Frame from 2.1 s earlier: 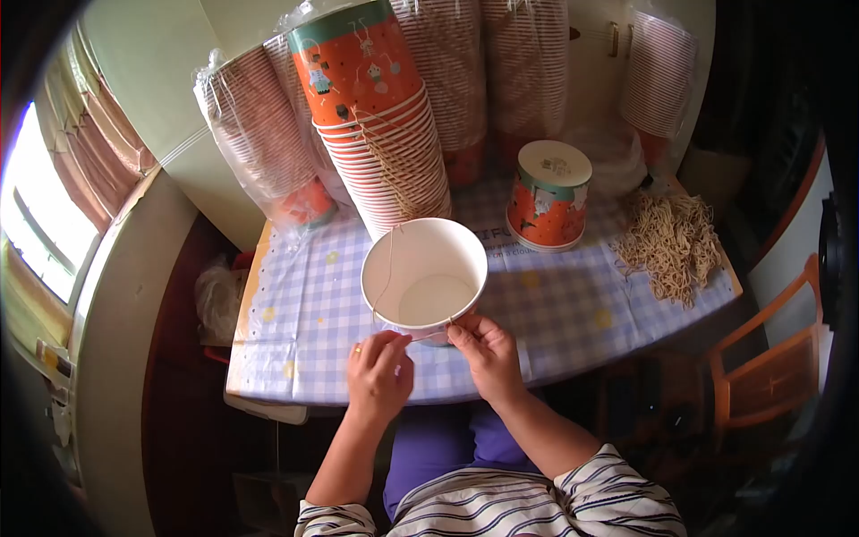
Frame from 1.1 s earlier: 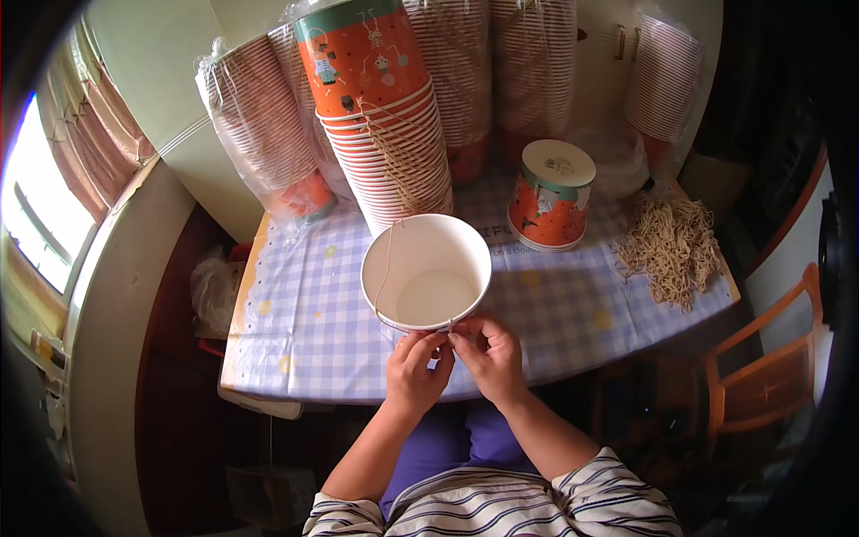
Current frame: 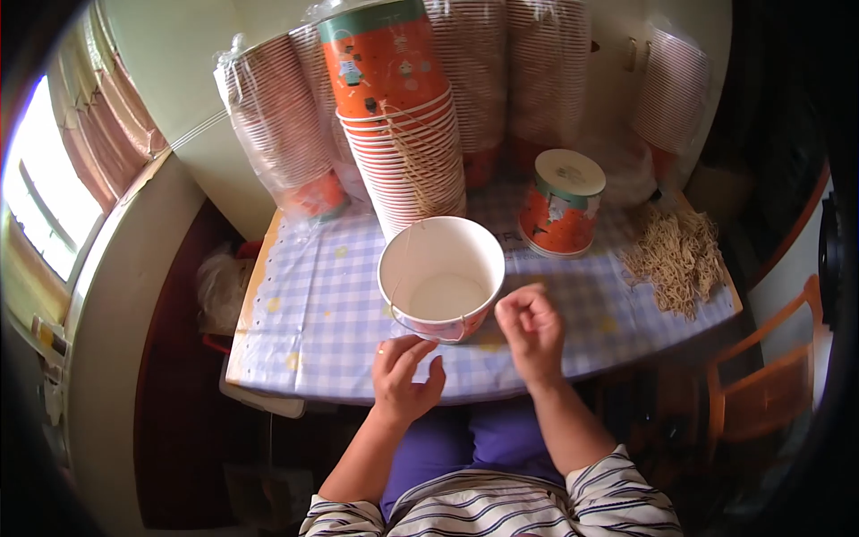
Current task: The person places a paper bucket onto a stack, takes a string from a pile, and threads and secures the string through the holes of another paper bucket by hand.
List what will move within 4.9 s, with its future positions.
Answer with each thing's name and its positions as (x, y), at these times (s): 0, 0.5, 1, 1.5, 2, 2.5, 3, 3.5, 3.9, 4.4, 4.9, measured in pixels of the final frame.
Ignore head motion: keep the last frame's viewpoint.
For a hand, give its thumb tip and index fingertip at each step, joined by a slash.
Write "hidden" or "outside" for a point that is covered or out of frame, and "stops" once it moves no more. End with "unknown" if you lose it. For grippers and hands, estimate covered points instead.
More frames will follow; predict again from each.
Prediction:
tan string: (393, 299) (418, 274) (504, 288) hidden hidden hidden hidden hidden hidden hidden hidden
left hand: (432, 360)/(433, 343) (390, 329)/(398, 301) (409, 332)/(417, 319) (450, 328)/(453, 310) (459, 320)/(461, 308) (465, 322)/(481, 299) (464, 321)/(476, 302) (455, 322)/(479, 306) (398, 323)/(415, 318) (462, 336)/(470, 323) (458, 337)/(465, 309)
right hand: (498, 307)/(502, 304) (437, 276)/(419, 274) (514, 290)/(507, 285) (473, 331)/(467, 329) (464, 329)/(461, 332) (468, 331)/(462, 330) (467, 330)/(461, 328) (472, 332)/(466, 330) (510, 304)/(505, 306) (511, 307)/(501, 311) (488, 312)/(490, 301)

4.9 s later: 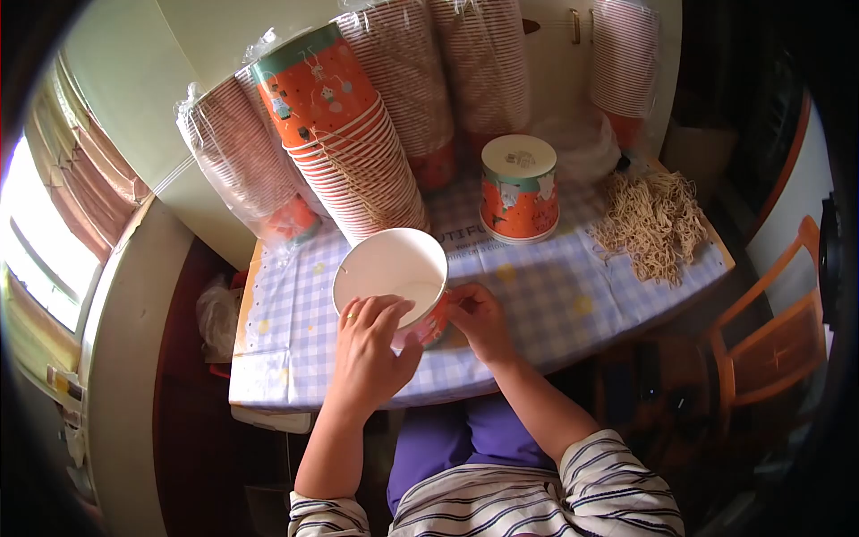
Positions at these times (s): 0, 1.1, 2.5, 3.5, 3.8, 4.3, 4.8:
orange paper bucket: (392, 285) (406, 264) (405, 265) (384, 273) (391, 269) (436, 240) outside
tan string: hidden hidden hidden hidden hidden (458, 291) (366, 154)
left hand: (406, 334)/(408, 307) (441, 303)/(440, 294) (440, 300)/(436, 300) (390, 316)/(386, 310) (400, 313)/(397, 306) (414, 339)/(405, 330) (375, 280)/(374, 272)
right hand: (445, 307)/(448, 296) (443, 303)/(445, 301) (445, 309)/(444, 304) (452, 303)/(464, 282) (436, 315)/(470, 272) (513, 274)/(523, 258) outside

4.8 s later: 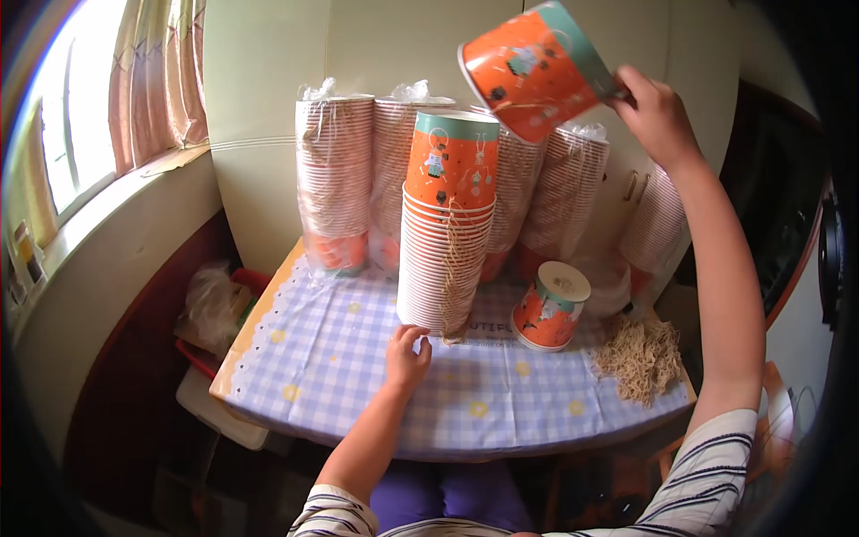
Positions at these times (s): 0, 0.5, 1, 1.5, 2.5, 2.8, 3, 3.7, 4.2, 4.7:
orange paper bucket: (534, 74) (463, 118) (459, 132) (459, 129) (457, 138) (457, 139) (455, 146) (454, 155) stops
tan string: (504, 245) (474, 128) (465, 151) (468, 152) hidden hidden hidden hidden hidden hidden
right hand: (612, 98)/(618, 84) (523, 94)/(518, 86) (513, 93)/(508, 93) (514, 94)/(507, 91) (480, 98)/(500, 106) (475, 96)/(492, 103) (473, 101)/(489, 109) (472, 116)/(488, 122) (472, 118)/(488, 124) (474, 124)/(489, 129)

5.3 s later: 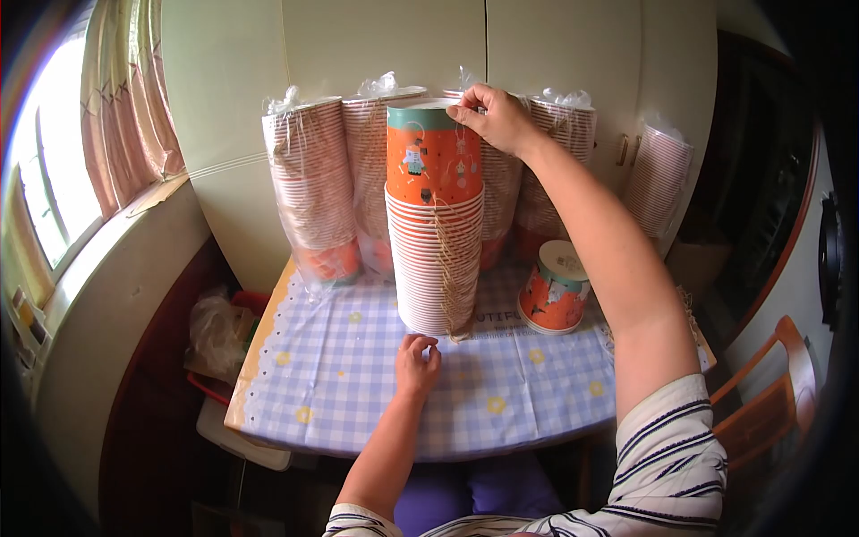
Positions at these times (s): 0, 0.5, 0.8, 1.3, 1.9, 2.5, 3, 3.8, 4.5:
orange paper bucket: (554, 287) (554, 287) (554, 287) (554, 287) (572, 285) (567, 288) (579, 283) (576, 299) (497, 369)
short stack of orange paper buckets: (549, 329) (549, 329) (549, 329) (549, 329) (540, 312) (532, 315) (542, 326) (546, 276) (546, 276)
left hand: (432, 348)/(433, 343) (433, 348)/(434, 342) (433, 347)/(434, 341) (434, 348)/(434, 345) (483, 345)/(478, 340) (527, 316)/(533, 322) (524, 323)/(528, 326) (511, 313)/(516, 311) (466, 330)/(470, 321)
right hand: (449, 112)/(464, 114) (482, 132)/(490, 116) (516, 311)/(517, 305) (568, 315)/(576, 305) (593, 298)/(606, 291) (593, 300)/(604, 294) (602, 299)/(616, 293) (607, 326)/(595, 314) (577, 338)/(556, 337)

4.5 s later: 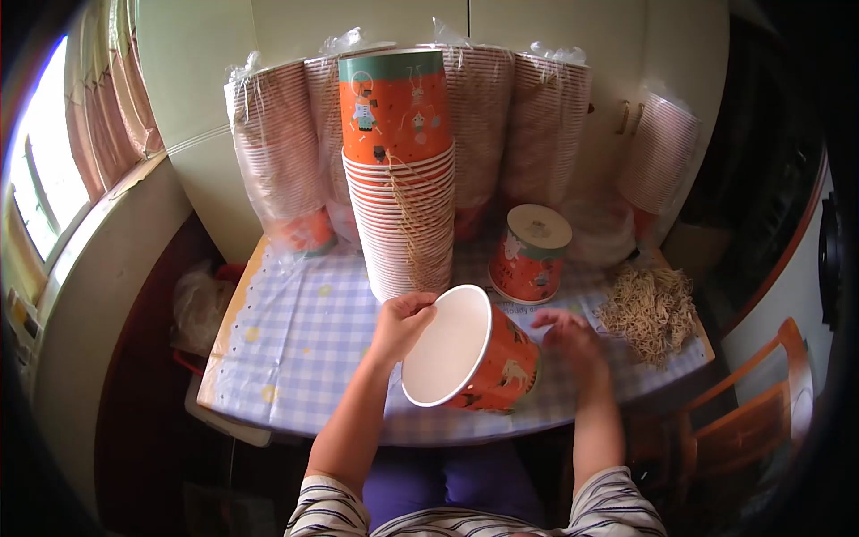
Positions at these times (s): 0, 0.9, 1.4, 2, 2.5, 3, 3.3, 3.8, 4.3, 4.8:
orange paper bucket: (470, 352) (498, 343) (495, 347) (496, 344) (497, 343) (498, 343) (500, 342) (495, 343) stops
left hand: (433, 308)/(439, 298) (452, 307)/(459, 303) (452, 308)/(455, 304) (456, 303)/(457, 301) (463, 299)/(458, 299) (470, 303)/(456, 298) (471, 307)/(460, 300) (469, 300)/(456, 297) (469, 307)/(458, 295) (464, 305)/(452, 301)
right hand: (560, 324)/(538, 319) (530, 300)/(520, 293) (528, 299)/(519, 294) (531, 296)/(519, 292) (531, 296)/(520, 292) (532, 296)/(520, 292) (532, 295)/(520, 291) (529, 296)/(518, 293) stops

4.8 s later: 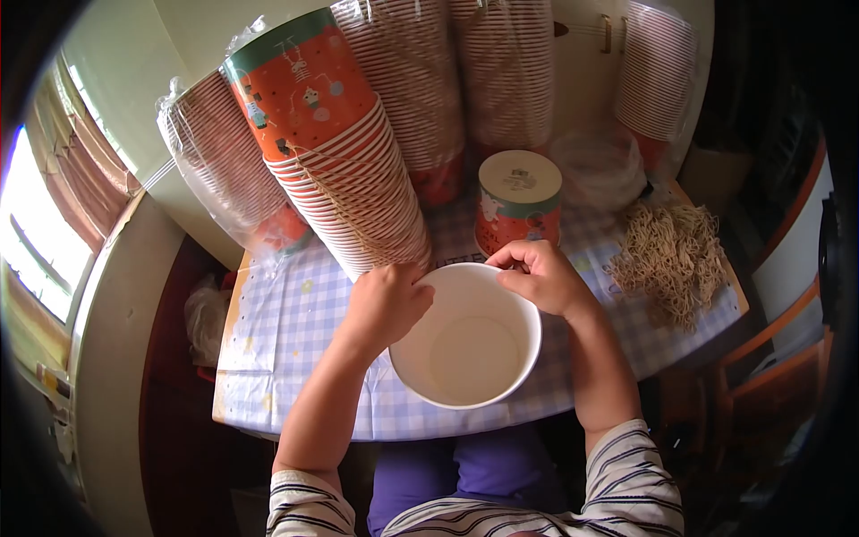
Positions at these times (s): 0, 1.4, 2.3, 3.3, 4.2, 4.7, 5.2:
tan string: hidden hidden (614, 266) (601, 209) (678, 153) (676, 130) (579, 193)
left hand: (428, 292)/(416, 287) (391, 295)/(404, 294) (402, 302)/(404, 299) (401, 302)/(402, 300) (401, 301)/(401, 300) (400, 301)/(401, 300) (392, 296)/(391, 296)
right hand: (499, 275)/(487, 272) (538, 230)/(525, 222) (616, 267)/(616, 262) (615, 170)/(611, 177) (680, 80)/(675, 82) (703, 42)/(699, 46) (588, 107)/(582, 115)

